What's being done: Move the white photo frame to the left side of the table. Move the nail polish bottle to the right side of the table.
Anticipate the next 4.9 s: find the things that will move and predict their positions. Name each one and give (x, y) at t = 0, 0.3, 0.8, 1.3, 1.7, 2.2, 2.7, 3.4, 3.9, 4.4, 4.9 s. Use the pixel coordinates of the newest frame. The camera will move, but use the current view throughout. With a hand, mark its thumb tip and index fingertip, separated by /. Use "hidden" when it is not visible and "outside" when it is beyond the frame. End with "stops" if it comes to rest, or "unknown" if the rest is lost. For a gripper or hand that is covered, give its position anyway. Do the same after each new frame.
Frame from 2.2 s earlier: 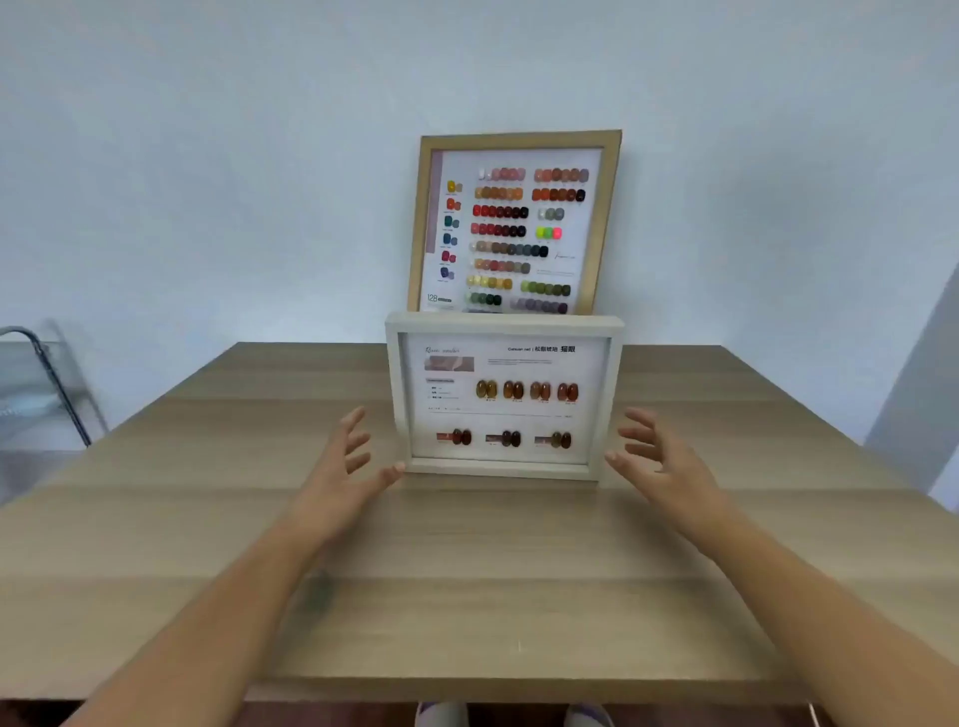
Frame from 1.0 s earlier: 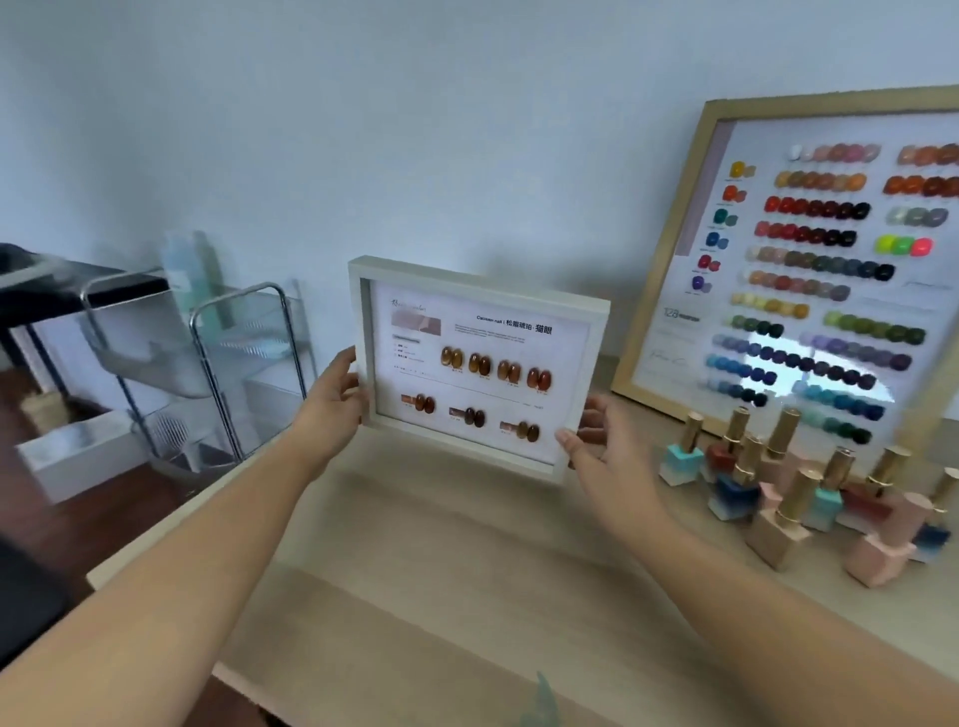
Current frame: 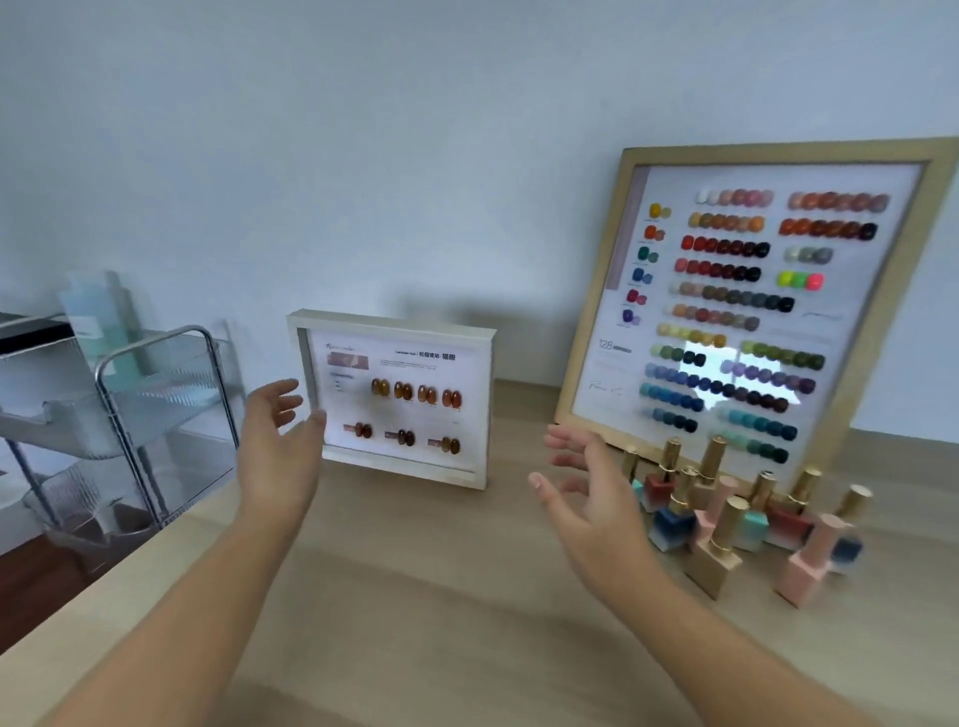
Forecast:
beige nail polish bottle: (715, 561) (715, 561) (723, 561) (767, 583) outside outside stops
pink nail polish bottle: (805, 573) (805, 573) (823, 577) outside outside outside outside stops
pink nail polish bottle: (709, 517) (709, 517) (709, 517) (709, 517) (709, 517) (709, 517) (709, 517) (724, 532) (832, 558) outside outside
dark blue nail polish bottle: (842, 544) (842, 544) (842, 544) (842, 544) (842, 544) (842, 544) (842, 544) (835, 543) outside outside outside
left hand: (320, 408)/(300, 379) (604, 536)/(589, 495) (758, 584)/(705, 527) (812, 611)/(760, 564) outside outside (867, 565)/(857, 538) (736, 540)/(716, 490) (846, 576)/(832, 531) outside outside
right hand: (529, 476)/(542, 432) (813, 535)/(832, 513) (791, 567)/(817, 539) (951, 621)/outside outside outside outside (826, 556)/(830, 517) outside outside outside

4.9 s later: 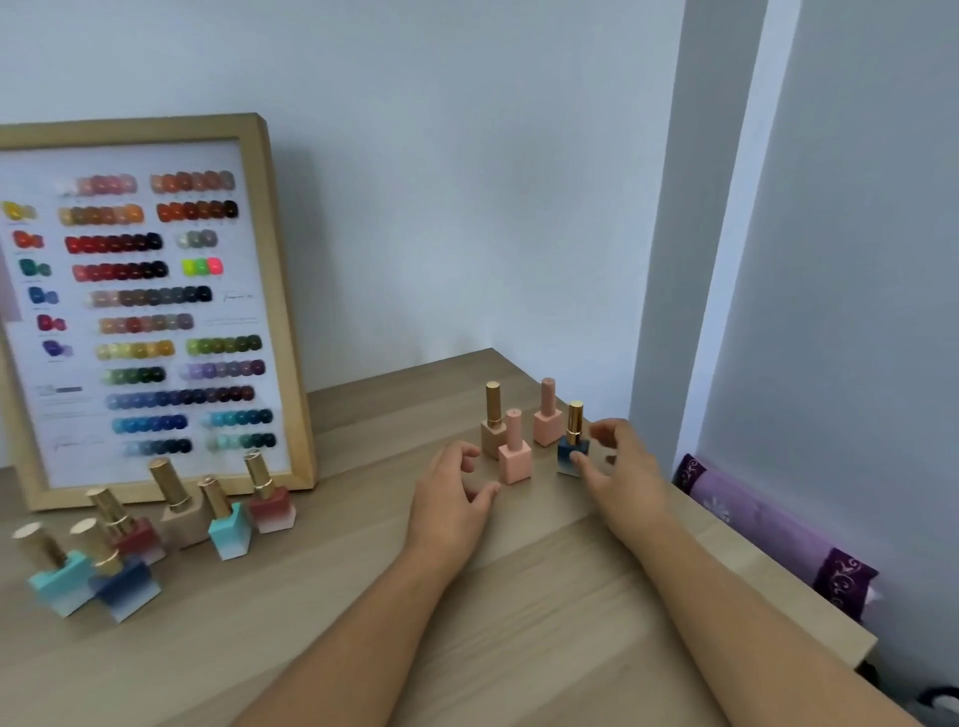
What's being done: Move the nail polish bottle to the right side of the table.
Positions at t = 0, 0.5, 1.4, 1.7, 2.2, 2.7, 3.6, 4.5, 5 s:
dark blue nail polish bottle: (123, 582) (123, 582) (162, 577) (386, 516) (539, 482) stops
red nail polish bottle: (270, 504) (270, 504) (354, 500) (523, 499) (608, 480) stops
turquoise nail polish bottle: (63, 579) (63, 579) (63, 579) (63, 579) (63, 579) (63, 579) (64, 572) (415, 499) (476, 475)
turquoise nail polish bottle: (228, 528) (228, 528) (228, 528) (228, 528) (228, 528) (228, 528) (230, 518) (563, 526) (583, 512)
left hand: (495, 481)/(483, 451) (175, 581)/(145, 556) (178, 594)/(164, 564) (396, 533)/(391, 509) (548, 495)/(539, 472) (413, 528)/(409, 509) (101, 579)/(63, 558) (428, 516)/(419, 505) (487, 488)/(472, 472)
right hand: (576, 452)/(587, 431) (327, 531)/(328, 510) (347, 513)/(352, 493) (515, 512)/(520, 492) (607, 491)/(603, 472) (623, 478)/(638, 458) (204, 546)/(233, 485) (543, 546)/(556, 509) (566, 532)/(580, 486)

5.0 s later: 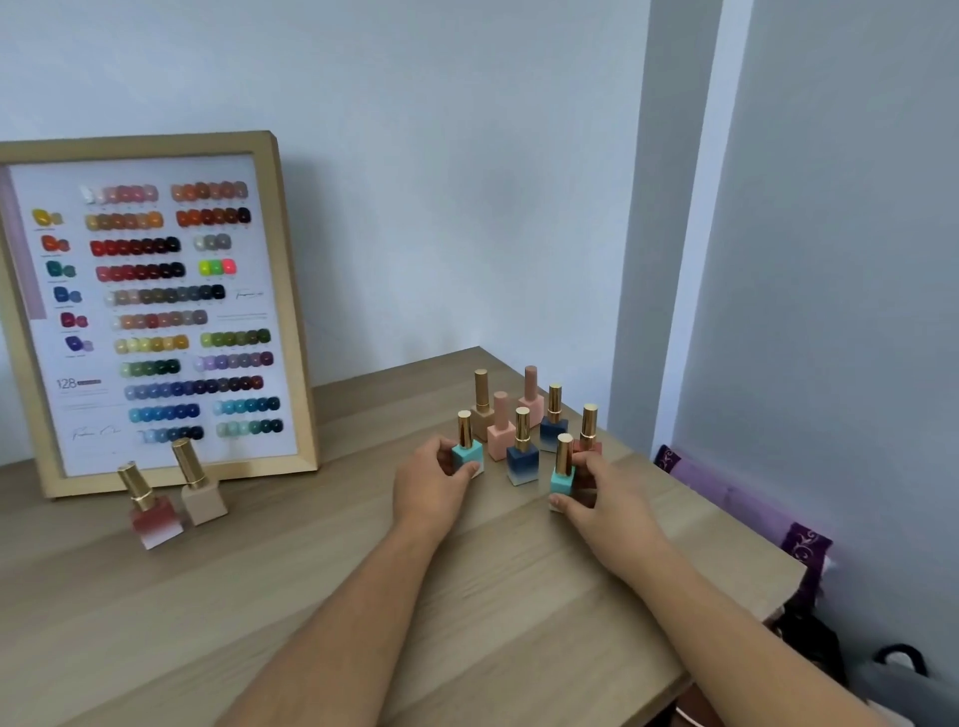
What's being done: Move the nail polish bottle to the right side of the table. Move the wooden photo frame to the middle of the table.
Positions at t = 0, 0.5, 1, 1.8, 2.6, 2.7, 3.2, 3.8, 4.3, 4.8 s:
wooden photo frame with color chart: (157, 315) (157, 315) (157, 315) (157, 315) (157, 315) (157, 315) (157, 315) (157, 315) (179, 312) (181, 304)
red nail polish bottle: (153, 517) (153, 517) (153, 517) (160, 522) (428, 431) (438, 432) stops
beige nail polish bottle: (201, 495) (201, 495) (201, 495) (265, 492) (485, 484) (486, 486) (486, 482) (482, 478) (482, 478) hidden
left hand: (478, 462)/(464, 448) (354, 506)/(333, 491) (162, 540)/(120, 522) (172, 530)/(157, 519) (436, 442)/(432, 430) (448, 443)/(444, 431) (430, 462)/(417, 442) (186, 458)/(166, 443) (110, 471)/(42, 448) (65, 467)/(52, 441)
right hand: (547, 495)/(560, 455) (524, 483)/(535, 445) (234, 533)/(249, 492) (257, 515)/(253, 494) (475, 490)/(482, 456) (479, 491)/(485, 456) (477, 498)/(492, 445) (321, 435)/(325, 394) (281, 421)/(306, 391) (305, 405)/(316, 382)

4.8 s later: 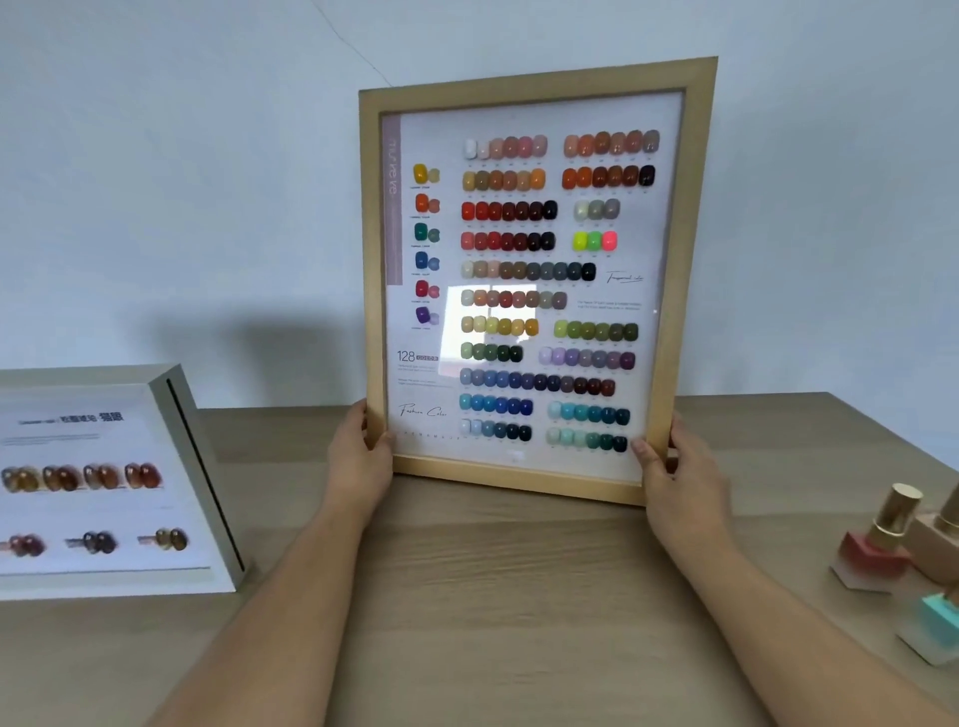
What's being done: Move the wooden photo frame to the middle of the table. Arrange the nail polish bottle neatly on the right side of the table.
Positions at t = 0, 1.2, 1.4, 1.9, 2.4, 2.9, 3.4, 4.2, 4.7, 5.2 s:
wooden photo frame with color chart: (524, 285) (502, 267) (502, 272) (499, 272) (497, 269) (495, 269) (497, 278) (465, 292) stops
left hand: (386, 431)/(379, 401) (393, 412)/(383, 387) (388, 406)/(363, 366) (382, 406)/(357, 360) (385, 404)/(361, 350) (386, 406)/(361, 351) (399, 426)/(366, 375) (907, 421)/(897, 370) outside outside
right hand: (637, 436)/(648, 408) (608, 384)/(610, 376) (619, 390)/(628, 359) (615, 398)/(634, 345) (616, 395)/(638, 340) (619, 393)/(640, 344) (618, 416)/(644, 369) outside outside outside

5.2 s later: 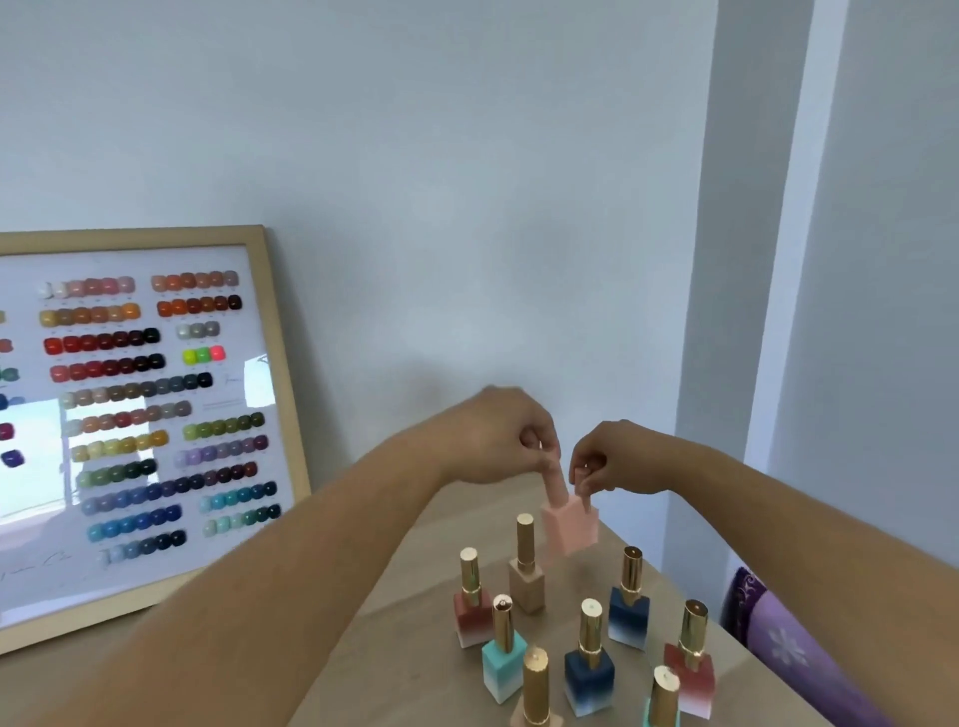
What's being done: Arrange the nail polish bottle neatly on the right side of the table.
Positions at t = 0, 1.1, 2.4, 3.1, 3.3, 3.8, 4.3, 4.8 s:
pink nail polish bottle: (586, 517) (535, 484) (538, 465) stops
pink nail polish bottle: (565, 520) (514, 494) (509, 457) stops
dark blue nail polish bottle: (629, 613) (629, 613) (629, 613) (628, 613) (623, 595) (555, 489) (548, 487) (547, 486)
dark blue nail polish bottle: (589, 675) (589, 675) (589, 675) (586, 670) (586, 600) (522, 487) stops
left hand: (555, 455)/(556, 455) (516, 506)/(511, 489) (493, 487)/(497, 482) (605, 625)/(604, 607) (594, 550)/(593, 539) (525, 446)/(529, 440) (526, 476)/(516, 446) (532, 508)/(514, 498)
right hand: (580, 493)/(575, 486) (539, 492)/(530, 479) (591, 486)/(579, 478) (616, 564)/(616, 549) (611, 541)/(608, 535) (560, 451)/(550, 450) (559, 467)/(554, 446) (550, 492)/(551, 477)

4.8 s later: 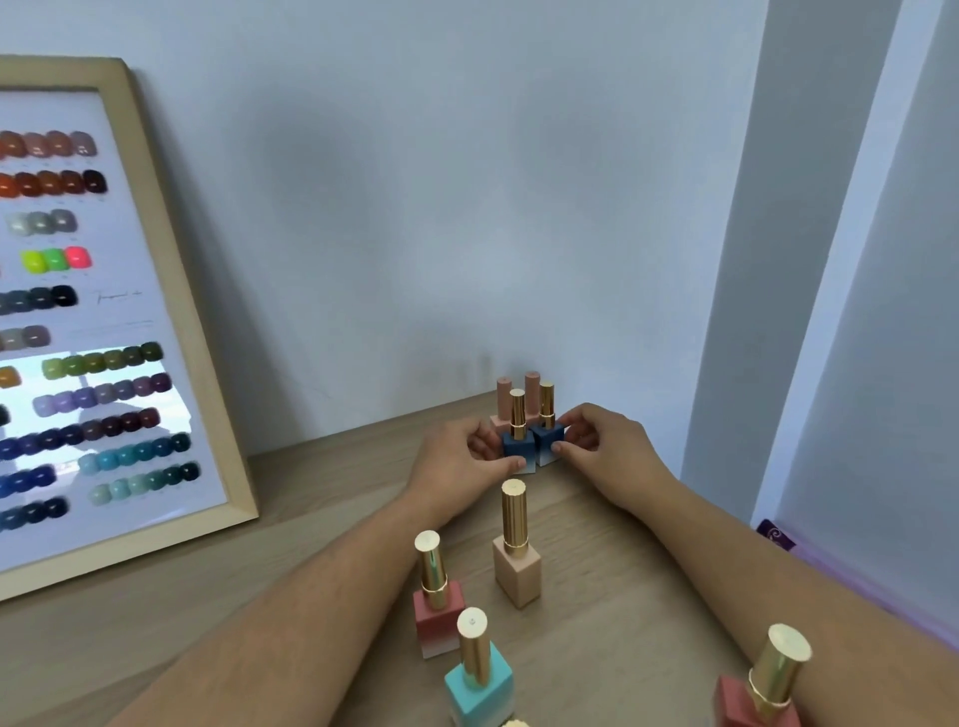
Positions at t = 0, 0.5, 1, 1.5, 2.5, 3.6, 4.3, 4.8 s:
dark blue nail polish bottle: (548, 436) (544, 431) (537, 425) (536, 424) (534, 413) stops
dark blue nail polish bottle: (518, 442) (514, 435) (509, 429) (508, 427) (503, 419) stops
red nail polish bottle: (758, 699) (758, 699) (758, 699) (758, 699) (758, 699) (587, 469) (548, 434) (542, 427)
red nail polish bottle: (437, 610) (437, 610) (437, 610) (437, 610) (437, 610) (480, 483) (515, 440) (516, 432)
left hand: (528, 464)/(505, 451) (524, 451)/(503, 449) (519, 446)/(497, 446) (517, 442)/(497, 440) (391, 617)/(401, 577) (484, 491)/(477, 473) (518, 452)/(505, 437) (521, 446)/(503, 438)
right hand: (552, 443)/(554, 425) (548, 437)/(552, 421) (542, 430)/(545, 414) (541, 428)/(543, 411) (807, 577)/(759, 590) (573, 476)/(577, 457) (548, 442)/(558, 417) (554, 436)/(556, 422)

